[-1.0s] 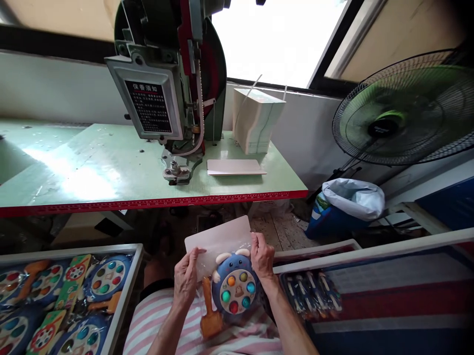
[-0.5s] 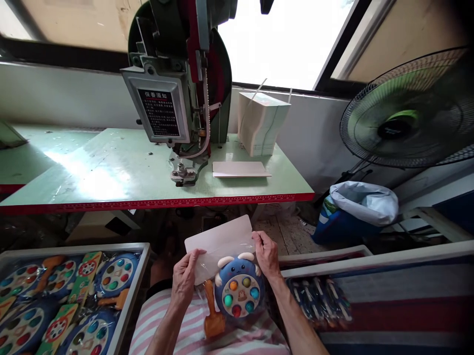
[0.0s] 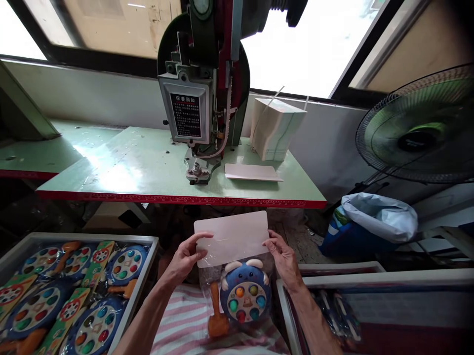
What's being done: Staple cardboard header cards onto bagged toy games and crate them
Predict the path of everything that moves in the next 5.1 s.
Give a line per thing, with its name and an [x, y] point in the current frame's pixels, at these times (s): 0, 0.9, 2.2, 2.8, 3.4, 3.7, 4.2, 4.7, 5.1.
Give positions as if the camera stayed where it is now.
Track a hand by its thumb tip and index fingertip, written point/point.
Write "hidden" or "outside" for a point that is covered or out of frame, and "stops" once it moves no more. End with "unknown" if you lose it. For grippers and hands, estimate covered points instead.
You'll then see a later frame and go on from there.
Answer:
bagged blue toy game with orange mallet: [241, 296] [244, 291] [247, 292] [240, 272] [219, 229] [214, 220] [217, 206] [217, 204] [212, 203]
printed cardboard header card: [231, 238] [243, 232] [243, 247] [237, 235] [216, 190] [215, 185] [216, 163] [217, 162] [211, 159]
left hand: [209, 251]/[211, 237] [213, 239]/[214, 239] [213, 246]/[215, 245] [207, 243]/[211, 237] [187, 196]/[184, 195] [183, 187]/[177, 189] [187, 158]/[179, 161] [187, 158]/[179, 160] [180, 158]/[171, 160]
right hand: [267, 242]/[263, 247] [275, 243]/[274, 247] [282, 250]/[280, 253] [274, 238]/[275, 234] [248, 189]/[254, 191] [246, 184]/[252, 185] [243, 164]/[249, 165] [242, 163]/[249, 164] [237, 160]/[244, 162]

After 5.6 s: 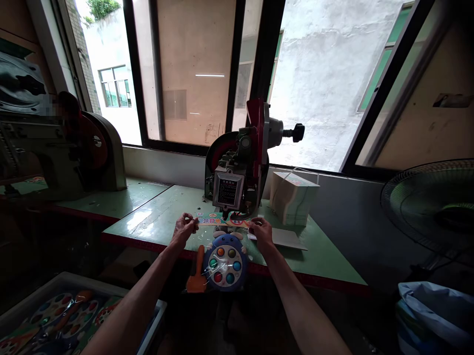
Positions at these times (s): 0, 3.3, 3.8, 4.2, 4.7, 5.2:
bagged blue toy game with orange mallet: [222, 264] hidden hidden outside outside outside
printed cardboard header card: [223, 221] hidden hidden outside outside outside
right hand: [248, 221]/[253, 221] outside outside outside outside outside

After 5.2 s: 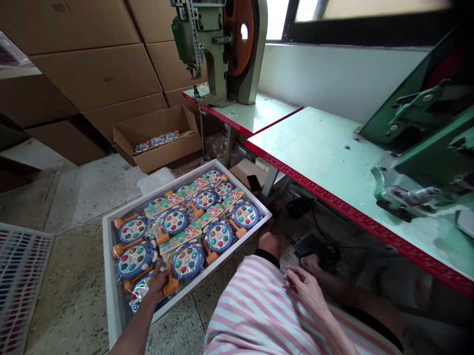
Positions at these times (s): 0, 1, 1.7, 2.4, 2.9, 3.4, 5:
bagged blue toy game with orange mallet: [186, 261] [185, 259] [247, 212] stops
printed cardboard header card: [180, 240] [178, 239] [237, 196] stops
printed cardboard header card: hidden outside outside outside outside outside [333, 277]
left hand: [172, 267]/[165, 261] [211, 257]/[205, 244] [268, 259]/[265, 244] unknown
right hand: [287, 269]/[284, 270] [306, 275]/[300, 273] [347, 319]/[337, 314] outside outside outside unknown

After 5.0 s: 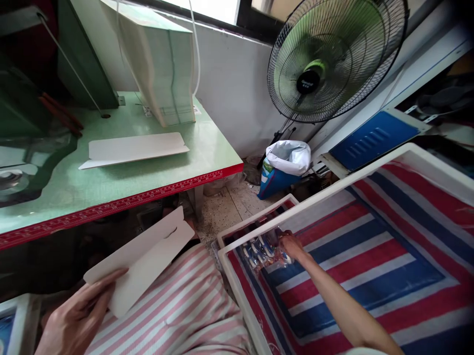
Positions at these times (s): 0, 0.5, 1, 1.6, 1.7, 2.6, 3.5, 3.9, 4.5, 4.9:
printed cardboard header card: [141, 260] [188, 251] hidden hidden hidden hidden [172, 244] [172, 244] [168, 240] [171, 234]
bagged blue toy game with orange mallet: hidden [222, 282] [158, 312] [156, 309] [155, 309] [120, 350] [152, 312] [173, 312] [173, 308] [169, 311]
left hand: [111, 288]/[120, 272] [171, 322]/[171, 266] [146, 326]/[146, 316] [154, 317]/[154, 310] [153, 315]/[152, 310] [99, 317]/[134, 305] [98, 302]/[132, 292] [101, 287]/[129, 275] [106, 280]/[128, 272] [105, 281]/[117, 260]

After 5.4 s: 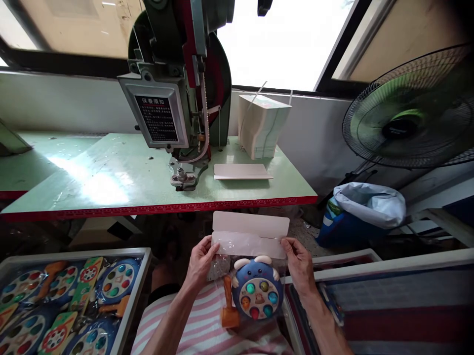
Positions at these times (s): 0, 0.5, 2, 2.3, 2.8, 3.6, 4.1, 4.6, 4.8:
printed cardboard header card: [250, 235] [251, 230] [248, 230] [248, 230] [249, 234] [250, 242] [232, 225] [204, 187] [200, 172]
bagged blue toy game with orange mallet: [253, 292] [254, 289] [252, 288] [253, 288] [254, 291] [254, 290] [231, 254] [204, 230] [201, 218]
left hand: [219, 243]/[221, 239] [218, 238]/[221, 239] [220, 239]/[220, 243] [222, 238]/[222, 241] [223, 240]/[223, 237] [221, 244]/[227, 237] [203, 232]/[204, 224] [170, 189]/[165, 192] [168, 170]/[160, 174]
right hand: [283, 241]/[279, 244] [285, 239]/[283, 244] [286, 239]/[284, 244] [285, 239]/[286, 245] [285, 244]/[284, 228] [284, 246]/[281, 241] [270, 225]/[277, 222] [238, 185]/[248, 185] [230, 172]/[240, 172]

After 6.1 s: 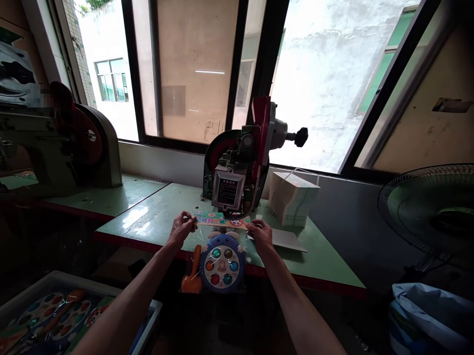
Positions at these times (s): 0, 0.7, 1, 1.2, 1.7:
printed cardboard header card: [221, 221] [220, 220] [204, 220] [199, 221] [197, 233]
bagged blue toy game with orange mallet: [218, 265] [222, 265] [204, 266] [198, 266] [201, 284]
left hand: [200, 216]/[191, 217] [207, 221]/[208, 228] [192, 224]/[193, 229] [185, 225]/[187, 230] [184, 237]/[185, 245]
right hand: [247, 223]/[253, 223] [248, 219]/[248, 222] [230, 234]/[226, 241] [224, 233]/[221, 240] [225, 234]/[223, 247]

